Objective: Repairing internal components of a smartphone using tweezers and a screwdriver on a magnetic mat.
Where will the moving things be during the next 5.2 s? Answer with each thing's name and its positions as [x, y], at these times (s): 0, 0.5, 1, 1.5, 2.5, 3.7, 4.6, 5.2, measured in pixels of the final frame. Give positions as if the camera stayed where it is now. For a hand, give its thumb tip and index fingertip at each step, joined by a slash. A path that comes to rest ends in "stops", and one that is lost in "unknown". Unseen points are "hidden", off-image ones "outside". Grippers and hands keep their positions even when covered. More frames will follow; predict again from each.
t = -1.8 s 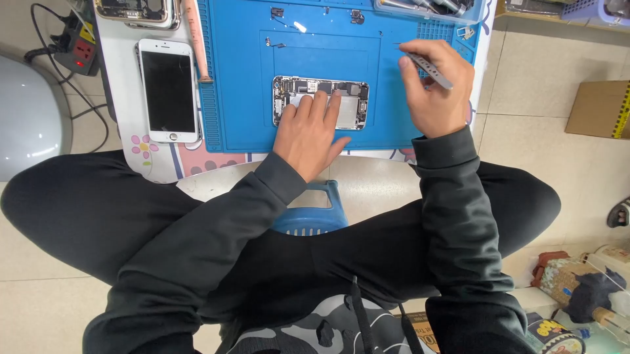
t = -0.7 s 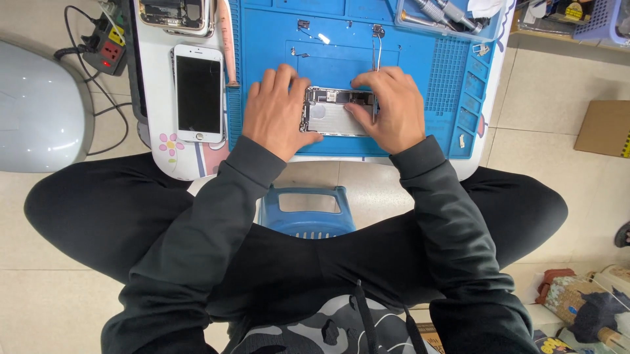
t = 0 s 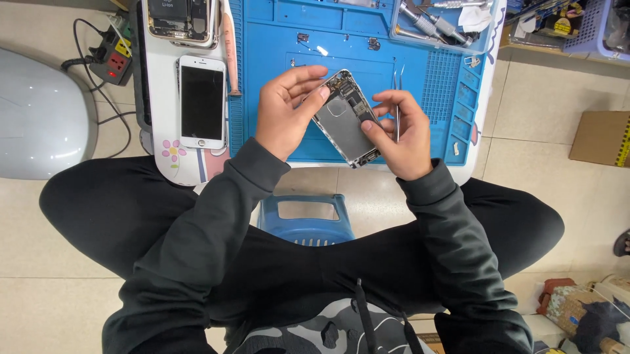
opened smartphone chassis: [348, 118] [344, 128] [341, 147] [341, 155] [345, 144] [344, 143] [346, 137] [343, 130]
curved metal tweezers: [398, 103] [393, 112] [387, 112] [389, 116] [397, 110] [393, 109] [448, 87] [452, 82]
left hand: [327, 90]/[325, 68] [340, 93]/[338, 73] [351, 108]/[349, 93] [354, 118]/[358, 103] [347, 113]/[351, 89] [344, 110]/[347, 94] [349, 102]/[344, 84] [330, 101]/[344, 86]
right hand: [367, 121]/[378, 99] [367, 122]/[373, 109] [372, 118]/[368, 108] [369, 118]/[366, 114] [375, 109]/[374, 105] [371, 110]/[370, 104] [461, 77]/[457, 57] [432, 75]/[436, 79]

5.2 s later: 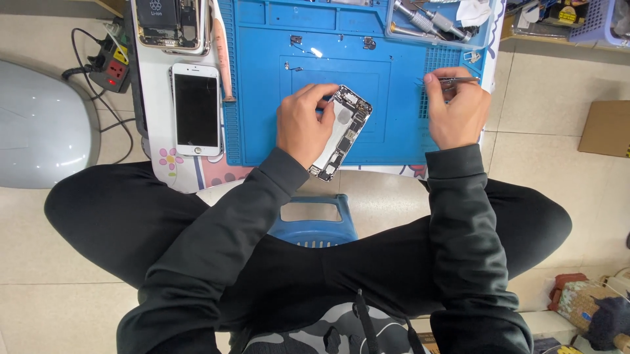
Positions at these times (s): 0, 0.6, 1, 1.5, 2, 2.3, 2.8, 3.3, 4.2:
curved metal tweezers: [450, 81] [446, 80] [446, 78] [441, 70] [428, 64] [428, 68] [355, 132] [340, 137] [343, 137]
left hand: [325, 104]/[338, 89] [322, 108]/[327, 91] [324, 104]/[327, 79] [316, 113]/[315, 89] [324, 123]/[316, 101] [324, 118]/[316, 94] [330, 127]/[317, 100] [326, 135]/[320, 111] [327, 133]/[323, 105]
right hand: [429, 74]/[433, 77] [429, 81]/[432, 77] [426, 76]/[427, 80] [423, 63]/[419, 63] [412, 59]/[407, 64] [410, 61]/[407, 58] [345, 118]/[339, 113] [338, 126]/[333, 118] [338, 127]/[334, 119]

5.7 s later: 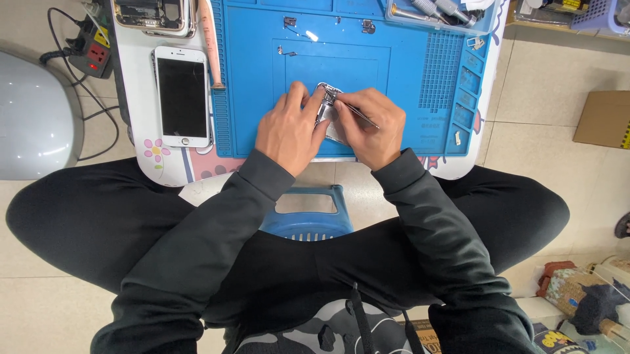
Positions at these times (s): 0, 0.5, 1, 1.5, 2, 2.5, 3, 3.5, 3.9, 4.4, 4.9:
opened smartphone chassis: [349, 120] [350, 119] [350, 120] [356, 118] [364, 108] stops
curved metal tweezers: [354, 110] [355, 110] [363, 106] [447, 69] [432, 61] [429, 61] [428, 71] [396, 95] [408, 94] [412, 147] [405, 152]
tiny metal phone part: hidden hidden hidden hidden [396, 48] [393, 48] [382, 63] [347, 92] [343, 90] [360, 109] [357, 110]
left hand: [327, 121]/[321, 93] [327, 122]/[322, 94] [327, 122]/[321, 93] [330, 136]/[318, 110] [344, 130]/[323, 107] [342, 132]/[324, 112] [332, 96]/[333, 90] [344, 97]/[346, 88] [338, 93]/[342, 87] [355, 116]/[359, 109] [353, 115]/[354, 107]
right hand: [339, 102]/[335, 97] [340, 100]/[335, 96] [345, 95]/[342, 91] [427, 58]/[431, 49] [414, 53]/[414, 50] [411, 52]/[411, 49] [401, 62]/[401, 60] [365, 91]/[368, 90] [380, 87]/[383, 85] [384, 121]/[382, 129] [381, 129]/[375, 138]

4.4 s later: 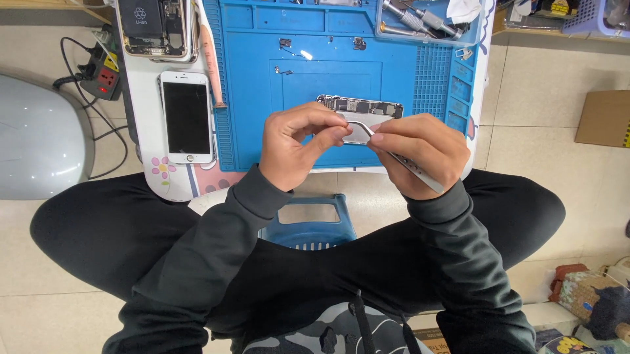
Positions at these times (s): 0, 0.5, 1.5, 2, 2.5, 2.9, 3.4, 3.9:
curved metal tweezers: [399, 157] [393, 162] [386, 143] [378, 108] [359, 107] stops
tiny metal phone part: [348, 124] [346, 124] [342, 117] [334, 102] hidden hidden hidden hidden
left hand: [345, 130]/[349, 123] [343, 129]/[344, 122] [342, 121]/[345, 113] [320, 115]/[316, 93] [323, 123]/[320, 103] stops
right hand: [372, 134]/[370, 142] [370, 141]/[363, 150] [359, 129]/[359, 133] [356, 101]/[356, 97] [341, 102]/[339, 100] stops

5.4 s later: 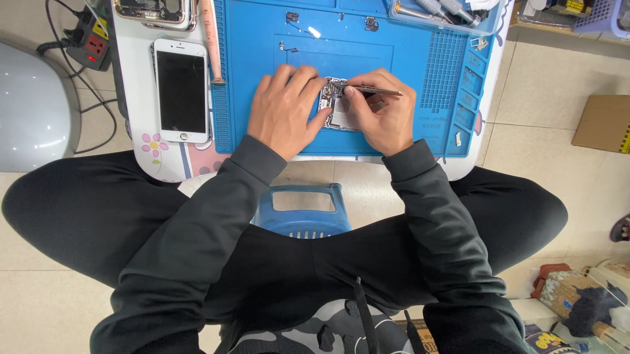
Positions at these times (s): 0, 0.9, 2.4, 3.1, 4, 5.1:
curved metal tweezers: [370, 89] [369, 89] [370, 89] [370, 94] [362, 89] [354, 87]
left hand: [327, 109]/[323, 85] [327, 108]/[324, 85] [329, 105]/[326, 81] [325, 93]/[324, 93] [316, 86]/[309, 87] [309, 83]/[308, 83]

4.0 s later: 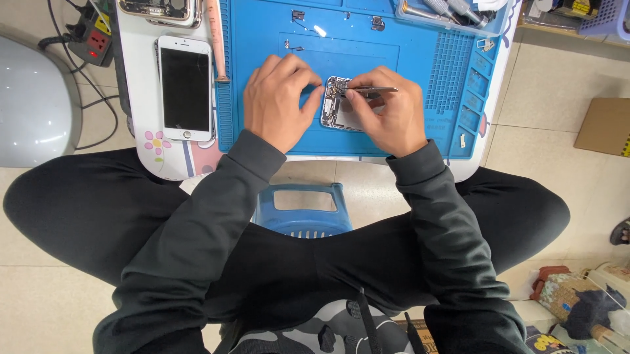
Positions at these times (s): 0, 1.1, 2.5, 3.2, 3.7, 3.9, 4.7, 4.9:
curved metal tweezers: [368, 89] [360, 87] [409, 88] [406, 94] [395, 119] [393, 122] [392, 111] [397, 104]
left hand: [321, 86]/[315, 87] [315, 83]/[314, 82] [348, 89]/[348, 79] [350, 91]/[345, 77] [349, 86]/[350, 78] [348, 84]/[350, 78] [343, 84]/[344, 79] [343, 85]/[344, 81]
right hand: [352, 89]/[350, 87] [346, 85]/[345, 87] [376, 86]/[379, 82] [375, 87]/[374, 88] [373, 95]/[366, 100] [371, 98]/[364, 105] [367, 94]/[362, 95] [368, 92]/[366, 91]

